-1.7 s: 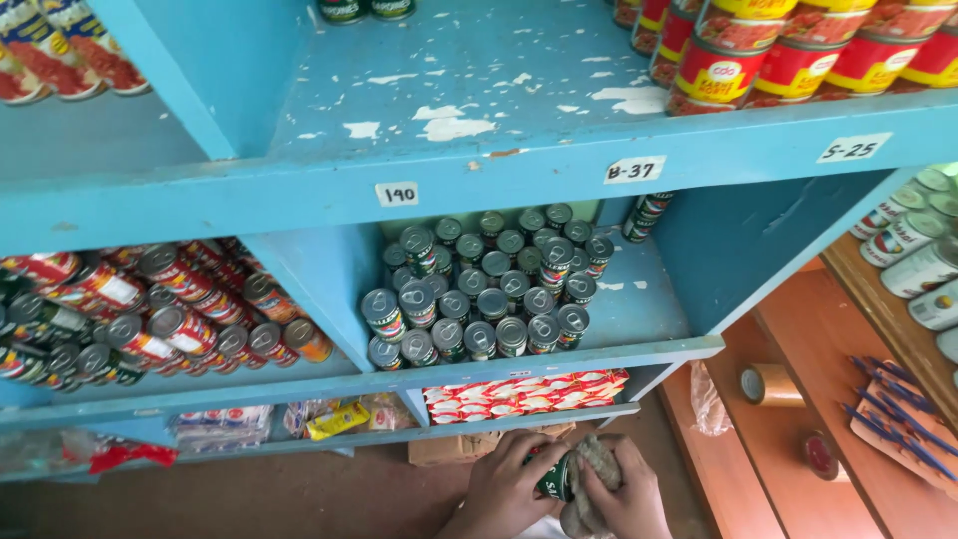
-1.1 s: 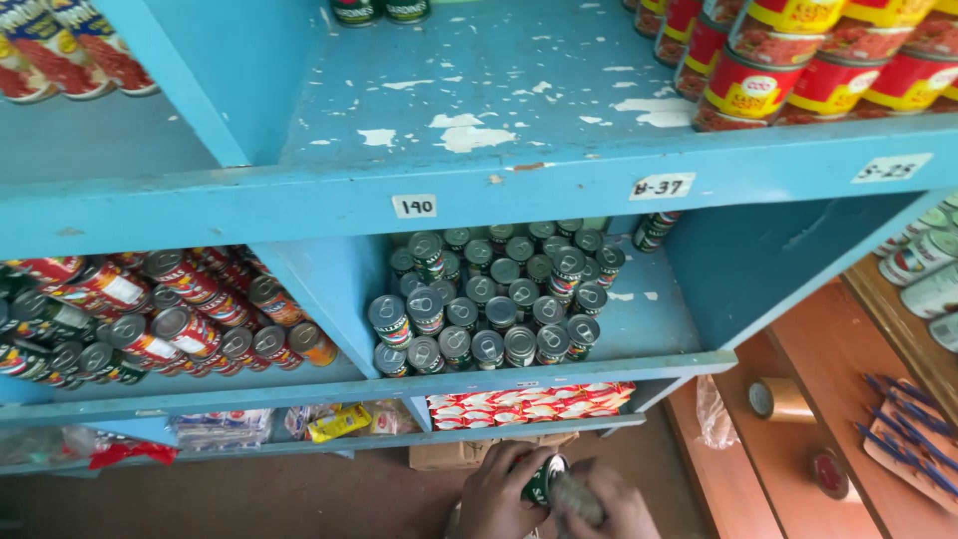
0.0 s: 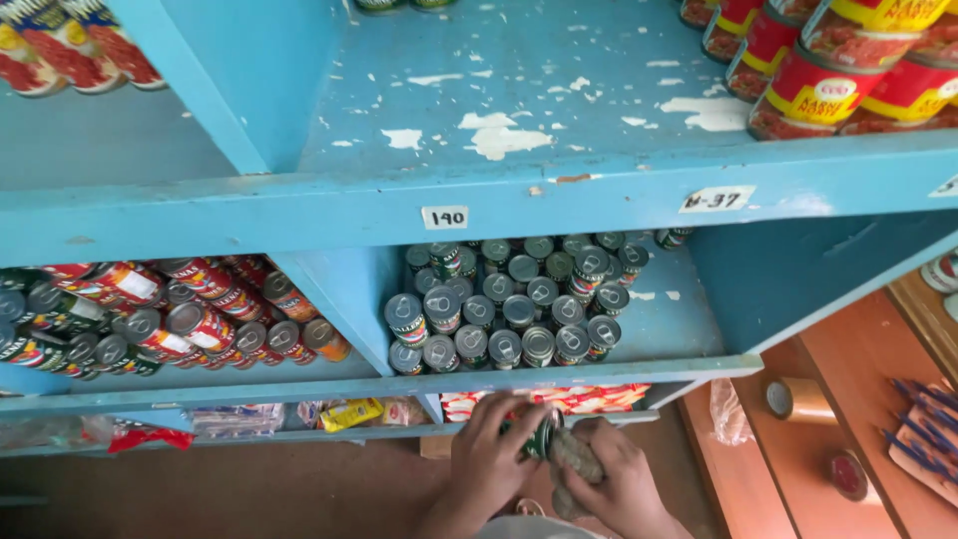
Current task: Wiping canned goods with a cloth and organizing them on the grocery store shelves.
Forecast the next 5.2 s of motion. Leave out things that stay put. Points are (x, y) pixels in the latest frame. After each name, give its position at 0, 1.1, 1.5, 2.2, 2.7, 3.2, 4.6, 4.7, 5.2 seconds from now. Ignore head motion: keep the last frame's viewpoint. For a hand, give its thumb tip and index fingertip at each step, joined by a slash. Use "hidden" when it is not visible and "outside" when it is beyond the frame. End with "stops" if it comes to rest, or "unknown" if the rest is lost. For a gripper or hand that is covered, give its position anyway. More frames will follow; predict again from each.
green sardine can: (536, 434) (537, 411) (543, 415) (530, 409) (528, 415) (520, 409) (524, 404) (533, 429) (522, 404)
grey-brown wiping cloth: (573, 461) (578, 449) (581, 430) (630, 410) (571, 421) (567, 450) (546, 430) (566, 409) (557, 415)
left hand: (539, 453)/(555, 410) (541, 429)/(556, 384) (551, 434)/(562, 387) (542, 435)/(532, 379) (536, 441)/(539, 386) (538, 434)/(517, 377) (505, 395)/(523, 384) (514, 402)/(527, 383) (499, 390)/(523, 377)
right hand: (570, 467)/(576, 435) (567, 447)/(566, 416) (572, 429)/(578, 402) (630, 398)/(643, 381) (567, 452)/(572, 411) (571, 470)/(571, 432) (532, 432)/(546, 410) (550, 408)/(566, 389) (546, 411)/(560, 390)

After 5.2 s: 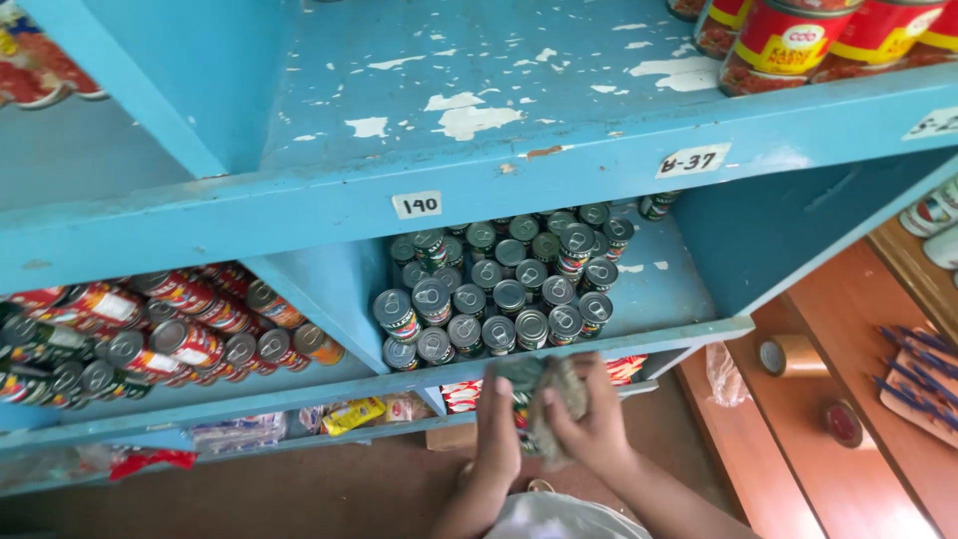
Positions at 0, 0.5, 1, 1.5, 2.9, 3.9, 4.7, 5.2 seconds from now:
green sardine can: (522, 394) (499, 358) (491, 354) (489, 362) (470, 368) (437, 369) (463, 380) (467, 363)
grey-brown wiping cloth: (558, 401) (515, 394) (490, 403) (492, 398) (487, 400) (446, 417) (492, 394) (466, 401)
left hand: (498, 383)/(520, 368) (494, 357)/(506, 341) (483, 343)/(503, 339) (476, 353)/(500, 353) (462, 364)/(486, 361) (429, 357)/(458, 352) (466, 380)/(482, 346) (453, 348)/(486, 335)
right hand: (546, 398)/(559, 376) (508, 400)/(529, 378) (482, 401)/(503, 389) (477, 403)/(502, 389) (478, 401)/(504, 388) (448, 411)/(468, 394) (484, 386)/(505, 368) (456, 403)/(480, 390)

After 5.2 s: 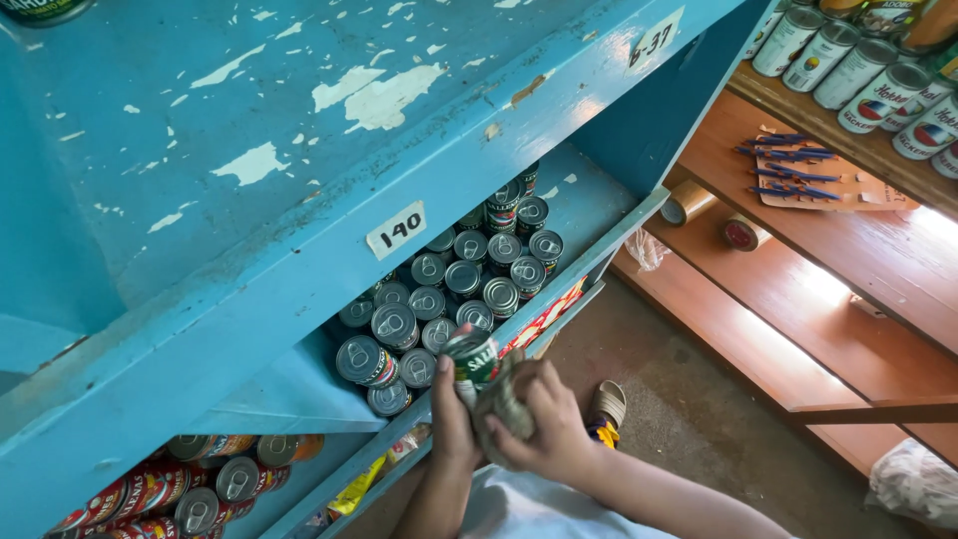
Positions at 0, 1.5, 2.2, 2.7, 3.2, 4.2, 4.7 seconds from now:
green sardine can: (474, 368) (491, 383) (481, 403) (446, 399) (431, 414) (437, 398) (456, 386)
grey-brown wiping cloth: (506, 407) (532, 408) (517, 412) (485, 435) (474, 448) (482, 439) (503, 423)
left hand: (454, 362)/(474, 329) (455, 375)/(473, 340) (454, 386)/(480, 356) (444, 402)/(449, 361) (419, 409)/(434, 363) (427, 394)/(444, 354) (438, 370)/(455, 340)
right hand: (497, 416)/(513, 388) (524, 394)/(531, 362) (505, 410)/(519, 377) (479, 434)/(490, 401) (465, 440)/(477, 405) (476, 430)/(484, 398) (500, 410)/(508, 374)

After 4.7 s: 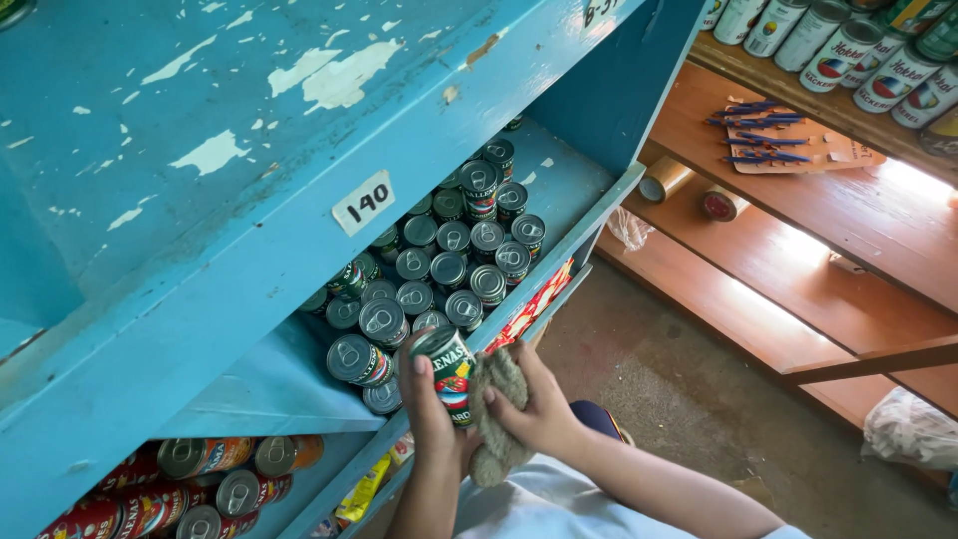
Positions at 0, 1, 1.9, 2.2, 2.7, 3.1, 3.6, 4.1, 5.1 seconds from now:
green sardine can: (448, 376) (489, 332) (470, 308) (498, 323) (468, 341) (477, 338) (473, 339) (491, 348) (498, 363)
grey-brown wiping cloth: (498, 407) (545, 343) (531, 322) (542, 317) (516, 372) (526, 361) (517, 368) (531, 353) (548, 358)
left hand: (427, 361)/(443, 331) (457, 321)/(492, 307) (474, 309)/(450, 290) (480, 316)/(482, 281) (476, 339)/(456, 301) (448, 335)/(452, 298) (453, 332)/(457, 291) (484, 348)/(475, 303) (499, 363)/(471, 306)
right hand: (493, 394)/(499, 359) (533, 350)/(535, 314) (520, 333)/(520, 300) (529, 311)/(534, 280) (515, 361)/(518, 322) (524, 355)/(527, 309) (513, 370)/(515, 325) (521, 356)/(534, 320) (530, 348)/(532, 319)

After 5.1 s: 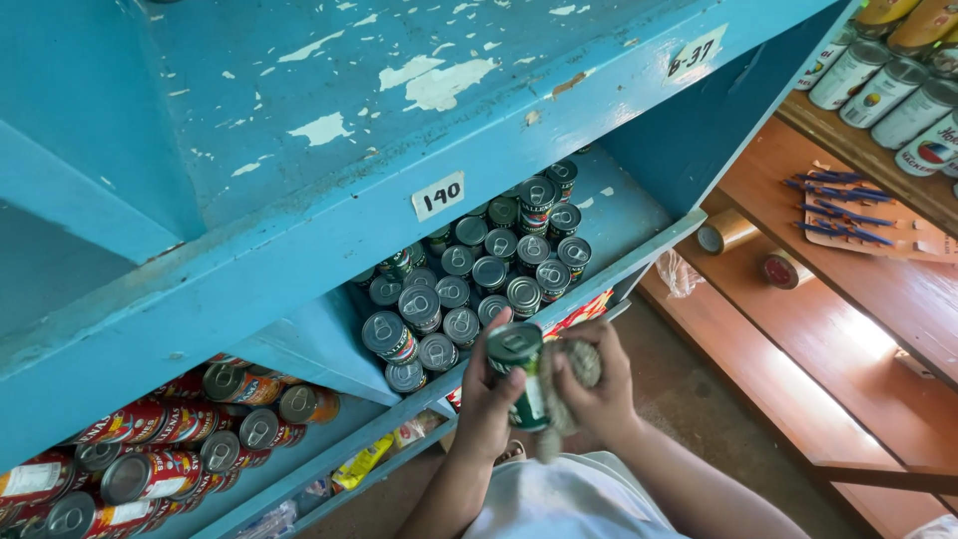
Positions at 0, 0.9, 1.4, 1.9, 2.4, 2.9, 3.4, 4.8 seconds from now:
green sardine can: (519, 374) (498, 347) (504, 350) (499, 353) (483, 354) (508, 364) (547, 351) outside
grey-brown wiping cloth: (567, 382) (549, 378) (527, 399) (541, 379) (560, 362) (557, 272) (525, 261) (525, 261)
left hand: (520, 374)/(506, 314) (462, 329)/(504, 332) (468, 332)/(508, 332) (463, 335)/(494, 327) (464, 343)/(462, 317) (539, 381)/(488, 329) (576, 354)/(501, 338) (377, 171)/(338, 153)
right hand: (552, 367)/(560, 341) (506, 407)/(501, 380) (514, 401)/(514, 369) (524, 367)/(531, 346) (550, 347)/(559, 329) (557, 262)/(571, 226) (585, 350)/(531, 305) outside

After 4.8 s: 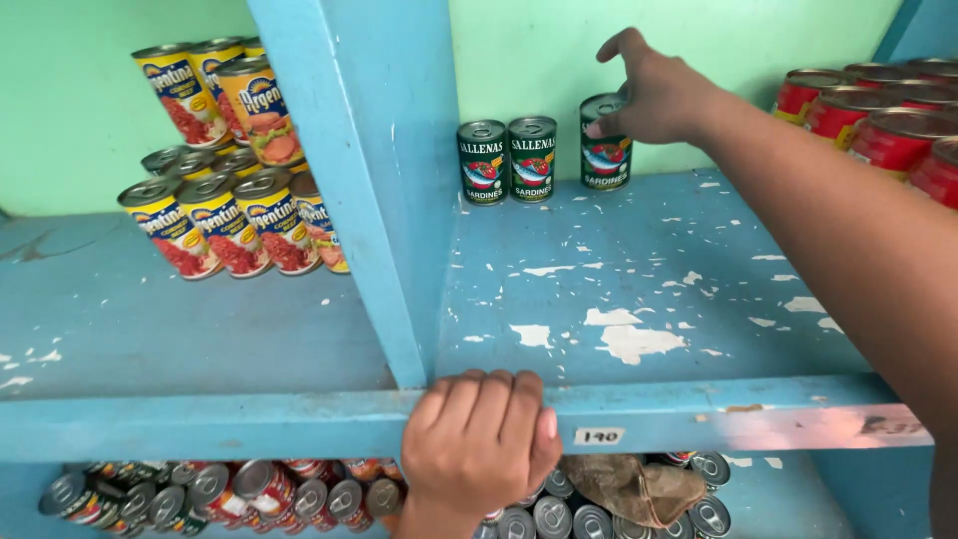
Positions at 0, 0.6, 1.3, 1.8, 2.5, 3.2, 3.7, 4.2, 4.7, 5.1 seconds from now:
green sardine can: (605, 144) (582, 168) stops
left hand: (547, 404)/(527, 374) (556, 422)/(529, 393) (556, 428)/(527, 395) (557, 428)/(528, 396) (555, 428)/(528, 394) (557, 428)/(529, 392) (556, 428)/(529, 394) (559, 427)/(530, 390) (546, 405)/(524, 377) (549, 403)/(530, 380)
right hand: (598, 136)/(608, 52) (583, 156)/(599, 89) (579, 164)/(599, 99) (580, 166)/(600, 102) (578, 165)/(600, 101) (583, 166)/(600, 101) (582, 164)/(599, 104) (583, 165)/(601, 101) (610, 111)/(633, 99) outside

